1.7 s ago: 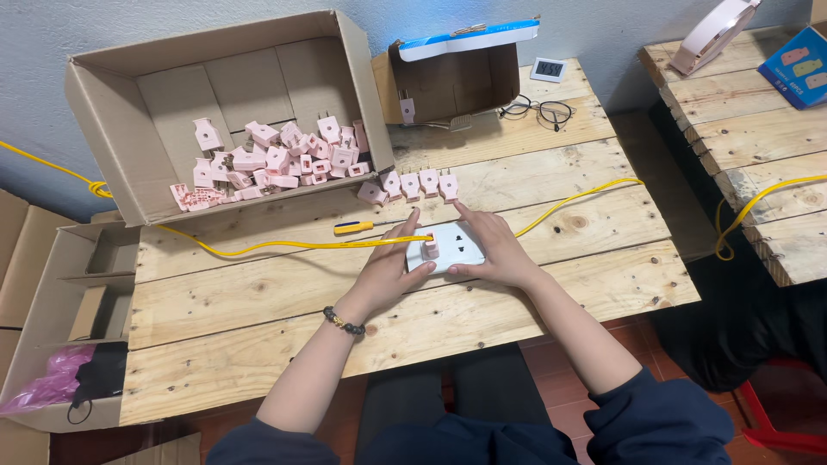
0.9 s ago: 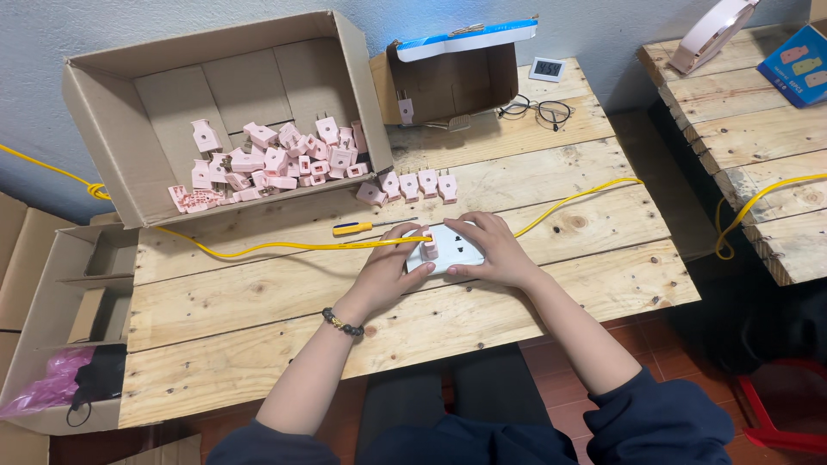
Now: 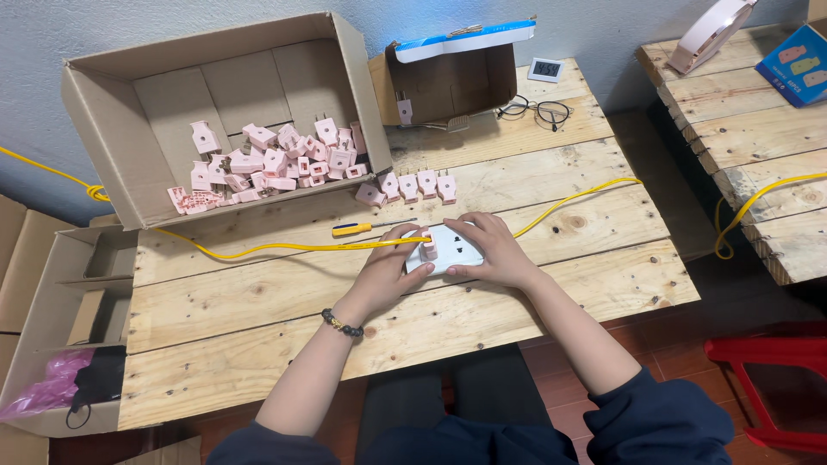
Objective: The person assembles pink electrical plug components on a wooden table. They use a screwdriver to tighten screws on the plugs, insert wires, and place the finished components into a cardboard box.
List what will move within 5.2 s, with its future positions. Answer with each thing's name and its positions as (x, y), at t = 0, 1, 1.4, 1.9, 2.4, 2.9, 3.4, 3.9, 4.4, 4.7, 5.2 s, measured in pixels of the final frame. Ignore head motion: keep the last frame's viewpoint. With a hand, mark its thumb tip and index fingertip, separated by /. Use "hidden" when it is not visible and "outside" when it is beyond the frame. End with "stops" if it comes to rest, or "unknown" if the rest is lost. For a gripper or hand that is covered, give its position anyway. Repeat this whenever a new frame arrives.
pink electrical plug: (426, 249) (428, 250) (428, 249) (428, 248) (429, 245) (456, 236) stops
long yellow plug cable: (270, 245) (270, 245) (270, 245) (270, 245) (270, 245) (295, 224) (299, 239) stops
left hand: (432, 268)/(427, 231) (432, 266)/(426, 229) (433, 267)/(421, 218) (434, 266)/(423, 222) (435, 265)/(430, 221) (462, 242)/(458, 228) (460, 250)/(453, 227) (437, 278)/(425, 221) (436, 277)/(426, 230) (437, 276)/(425, 219) (435, 275)/(427, 228)

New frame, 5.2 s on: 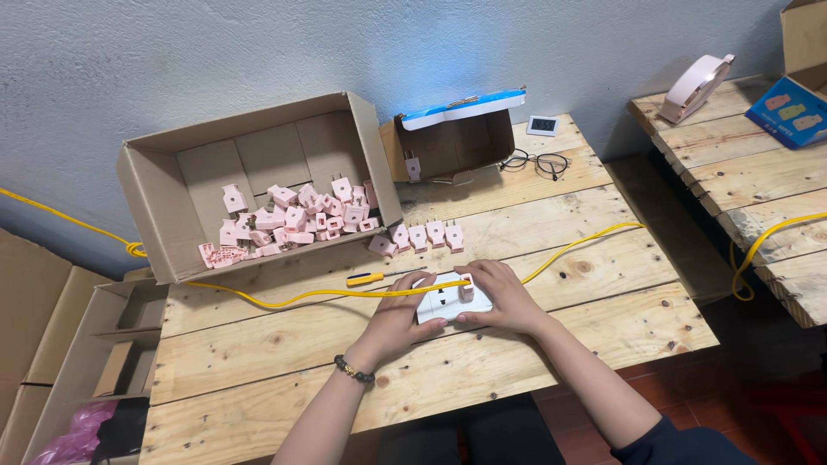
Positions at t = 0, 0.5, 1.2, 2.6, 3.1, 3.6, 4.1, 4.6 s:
left hand: (444, 324)/(436, 277) (442, 325)/(435, 277) (444, 324)/(429, 265) (443, 324)/(434, 277) (443, 324)/(435, 275) (443, 324)/(432, 271) stops

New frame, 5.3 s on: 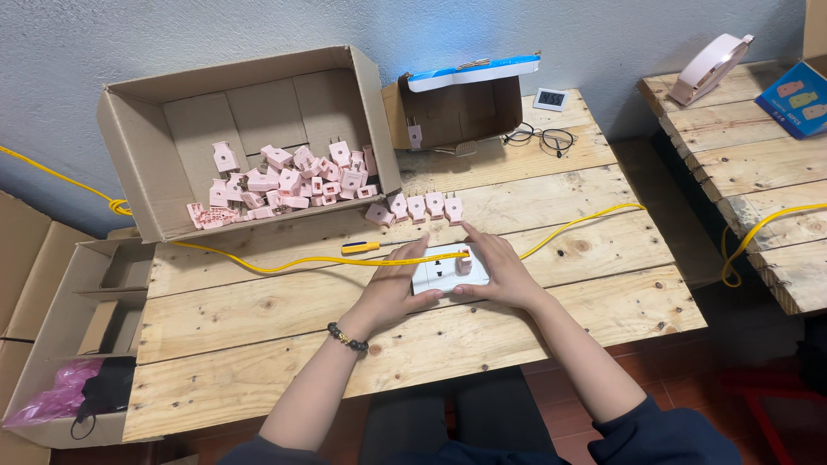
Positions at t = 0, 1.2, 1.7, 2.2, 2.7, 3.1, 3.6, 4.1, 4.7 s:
white power socket box: (450, 269) (443, 271) (460, 259) (555, 195) stops
pink electrical plug: (463, 264) (460, 269) (406, 259) (428, 258) (457, 255) (481, 246) (476, 256) (476, 257) (475, 262)
yellow screwdriver: (371, 245) (371, 245) (371, 245) (371, 245) (371, 245) (371, 245) (374, 251) (417, 271) (415, 266)
long yellow plug cable: (308, 260) (308, 260) (256, 273) (275, 254) (295, 246) (309, 252) (303, 256) (309, 255) (312, 255)
yellow socket cable: (576, 220) (576, 220) (585, 218) (640, 210) (627, 213) stops
left hand: (442, 294)/(427, 235) (448, 301)/(445, 252) (330, 274)/(358, 263) (383, 252)/(402, 246) (407, 261)/(427, 251) (432, 291)/(451, 283) (366, 259)/(369, 241) (420, 278)/(423, 266) (415, 278)/(427, 262)
right hand: (453, 293)/(461, 226) (449, 297)/(449, 242) (462, 286)/(473, 231) (536, 211)/(582, 180) (474, 253)/(449, 277) (489, 245)/(473, 239) (481, 257)/(470, 239) (482, 261)/(473, 239) (479, 268)/(479, 243)

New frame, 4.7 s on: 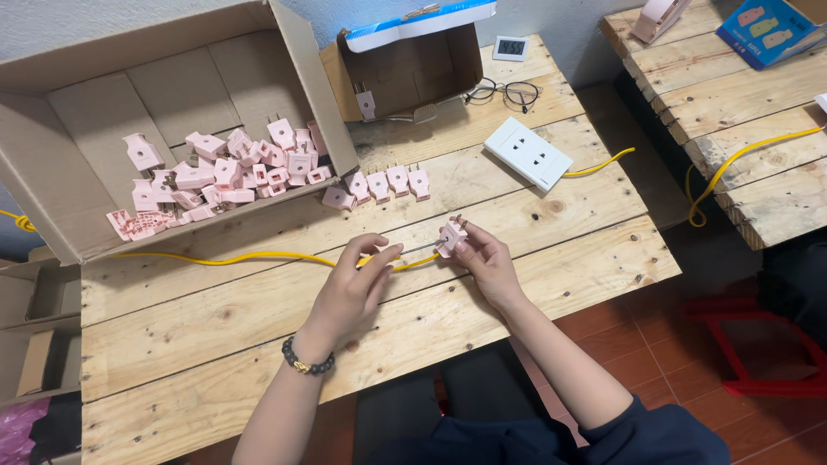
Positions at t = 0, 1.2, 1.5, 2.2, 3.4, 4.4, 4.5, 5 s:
left hand: (388, 268)/(400, 248) (366, 246)/(378, 256) (374, 252)/(383, 247) (376, 258)/(382, 248) (388, 260)/(390, 239) (388, 263)/(390, 250) (393, 266)/(395, 254) (392, 268)/(395, 258)

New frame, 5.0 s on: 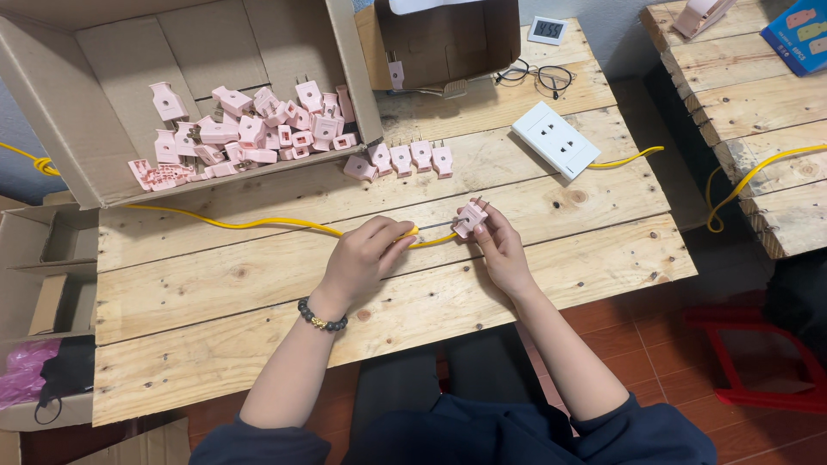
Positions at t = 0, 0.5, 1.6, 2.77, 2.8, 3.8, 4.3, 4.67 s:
left hand: (411, 238)/(414, 228) (404, 229)/(409, 228) (395, 214)/(402, 226) (410, 240)/(419, 233) (410, 240)/(420, 233) (396, 220)/(404, 236) (400, 231)/(402, 216) (396, 226)/(404, 218)

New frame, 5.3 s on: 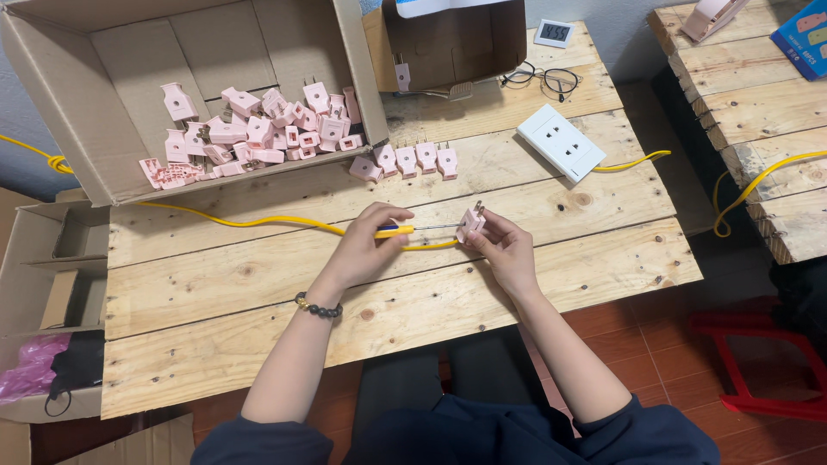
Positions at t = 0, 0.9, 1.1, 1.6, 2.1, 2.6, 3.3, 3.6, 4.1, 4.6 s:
pink electrical plug: (470, 226) (473, 220) (474, 220) (472, 221) (470, 225) (470, 225) (470, 224) (474, 213) (474, 214) (511, 206)
yellow screwdriver: (403, 230) (407, 231) (412, 236) (407, 233) (406, 233) (402, 229) (400, 225) (396, 224) (391, 217) (411, 250)
left hand: (405, 238)/(411, 214) (410, 237)/(413, 224) (413, 242)/(418, 233) (412, 241)/(421, 234) (410, 241)/(415, 215) (399, 225)/(408, 221) (401, 227)/(406, 217) (398, 223)/(401, 218) (407, 238)/(399, 214) (411, 243)/(409, 239)
right hand: (470, 234)/(478, 209) (478, 228)/(479, 199) (479, 228)/(478, 199) (475, 231)/(477, 202) (474, 234)/(481, 206) (469, 233)/(478, 204) (465, 231)/(475, 208) (465, 222)/(476, 207) (474, 217)/(476, 203) (495, 215)/(508, 187)

